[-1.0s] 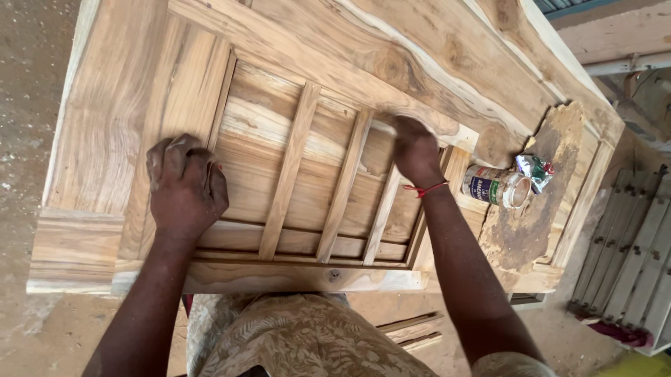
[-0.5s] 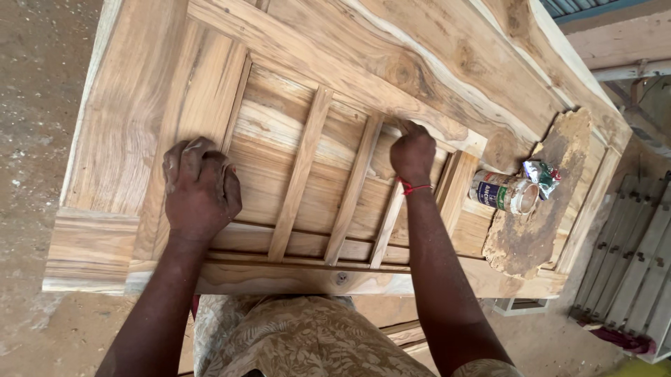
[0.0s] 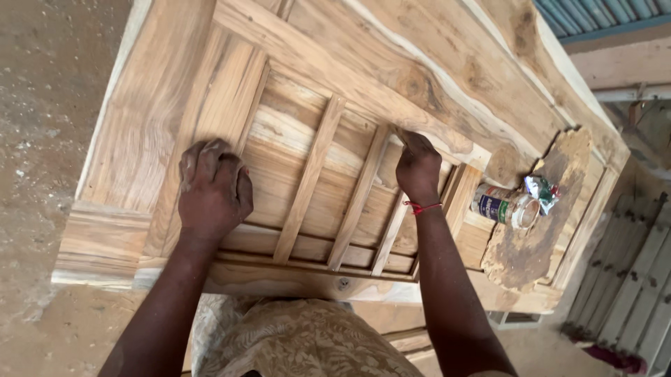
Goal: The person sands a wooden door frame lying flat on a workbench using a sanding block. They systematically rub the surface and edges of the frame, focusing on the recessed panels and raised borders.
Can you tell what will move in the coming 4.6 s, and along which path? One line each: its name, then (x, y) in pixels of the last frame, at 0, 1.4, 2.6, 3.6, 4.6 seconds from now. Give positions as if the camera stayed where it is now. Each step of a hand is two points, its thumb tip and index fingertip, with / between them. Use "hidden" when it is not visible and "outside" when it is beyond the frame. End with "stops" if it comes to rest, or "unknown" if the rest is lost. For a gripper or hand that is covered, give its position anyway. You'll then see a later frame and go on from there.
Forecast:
small folded sandpaper piece: (399, 133) (386, 133) (414, 190) (443, 245) (464, 205)
left hand: (242, 172)/(240, 165) (240, 174)/(235, 166) (337, 206)/(334, 174) (379, 174)/(379, 132) (397, 172)/(417, 148)
right hand: (407, 148)/(394, 128) (401, 150)/(387, 134) (412, 195)/(413, 179) (440, 250)/(442, 235) (459, 208)/(464, 194)

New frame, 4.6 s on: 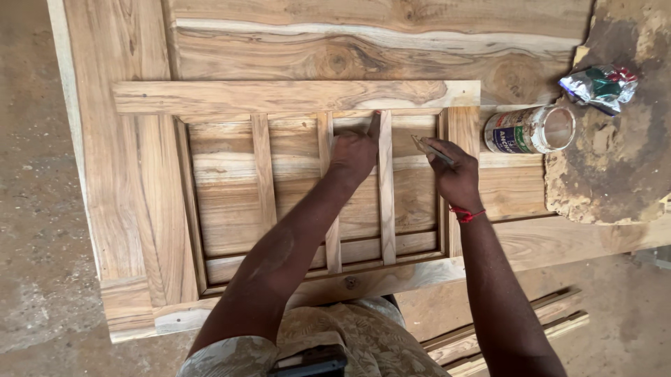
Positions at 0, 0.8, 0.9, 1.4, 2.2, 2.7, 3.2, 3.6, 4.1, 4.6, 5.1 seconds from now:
small folded sandpaper piece: (430, 150) (384, 126) (399, 124) (380, 116) (381, 116) (380, 118) (393, 118) (380, 115) (380, 125) (388, 118) (404, 117)
left hand: (366, 145)/(374, 112) (350, 194)/(350, 176) (350, 193)/(350, 176) (352, 193)/(351, 174) (343, 188)/(344, 169) (344, 187)/(346, 170) (343, 188)/(344, 169) (343, 190)/(344, 172) stops
right hand: (427, 155)/(425, 139) (399, 144)/(378, 124) (409, 140)/(386, 123) (391, 138)/(375, 116) (385, 148)/(379, 123) (382, 145)/(376, 118) (400, 136)/(388, 116) (388, 141)/(378, 116) (395, 145)/(377, 124) (394, 142)/(384, 120) (407, 129)/(396, 112)

